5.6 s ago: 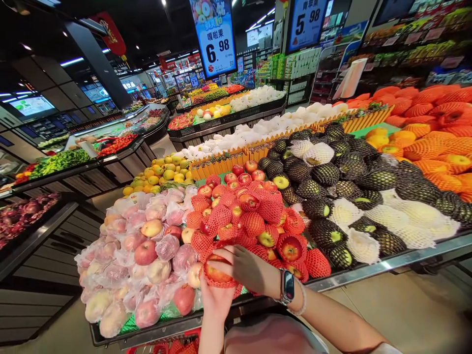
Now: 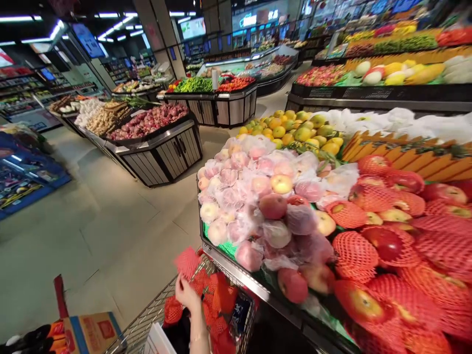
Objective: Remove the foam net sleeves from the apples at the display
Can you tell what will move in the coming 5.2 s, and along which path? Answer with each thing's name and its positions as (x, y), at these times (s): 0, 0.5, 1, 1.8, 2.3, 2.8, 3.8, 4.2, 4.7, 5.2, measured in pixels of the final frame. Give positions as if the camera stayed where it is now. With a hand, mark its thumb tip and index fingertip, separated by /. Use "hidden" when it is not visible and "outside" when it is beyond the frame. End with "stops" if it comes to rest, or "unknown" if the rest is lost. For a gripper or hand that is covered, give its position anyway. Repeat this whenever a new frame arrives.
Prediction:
red foam net sleeve: (187, 263) outside outside outside hidden outside outside outside outside outside
red apple: hidden (459, 185) (459, 185) (471, 182) outside outside (432, 297) outside outside outside
left hand: (184, 270)/(182, 265) (398, 332)/(398, 324) outside outside outside outside/(468, 245) (407, 277)/(417, 268) (429, 287)/(438, 277) unknown

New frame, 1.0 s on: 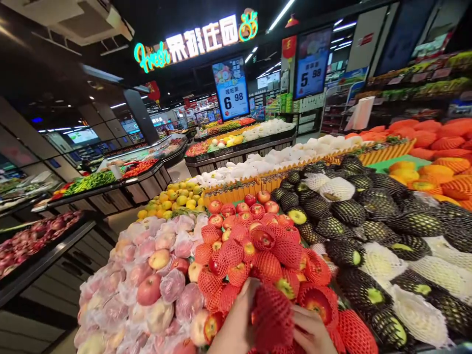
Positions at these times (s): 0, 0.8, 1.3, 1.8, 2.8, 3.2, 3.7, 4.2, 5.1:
red foam net sleeve: (271, 317) (296, 278) (308, 258) (281, 260) (251, 292) (249, 292) (251, 295) (255, 304) (235, 308)
red apple: (242, 207) (244, 205) (237, 191) (235, 275) (242, 291) (241, 299) (245, 294) (253, 305) (236, 310)
left hand: (274, 325)/(271, 301) (249, 205)/(247, 201) (242, 195)/(238, 187) (223, 268)/(223, 256) (226, 290)/(232, 277) (230, 290)/(236, 277) unknown

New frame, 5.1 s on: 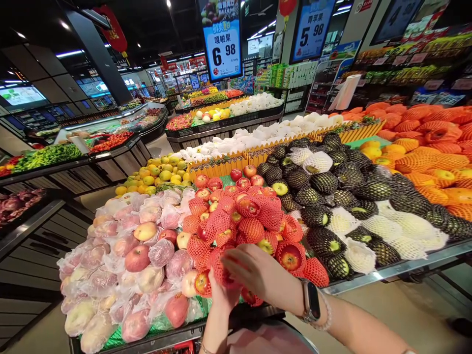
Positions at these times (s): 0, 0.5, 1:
red foam net sleeve: (223, 265) (227, 273) (217, 277)
red apple: (223, 266) (226, 270) (217, 275)

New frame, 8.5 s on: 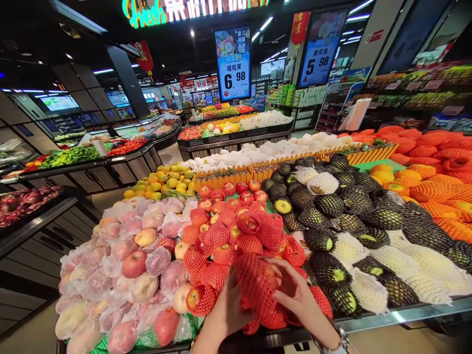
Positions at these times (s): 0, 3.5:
red foam net sleeve: (254, 285) (230, 311)
red apple: (263, 281) (230, 311)
left hand: (258, 311)/(259, 283) (205, 306)/(236, 268)
right hand: (272, 287)/(266, 261) (257, 305)/(239, 264)

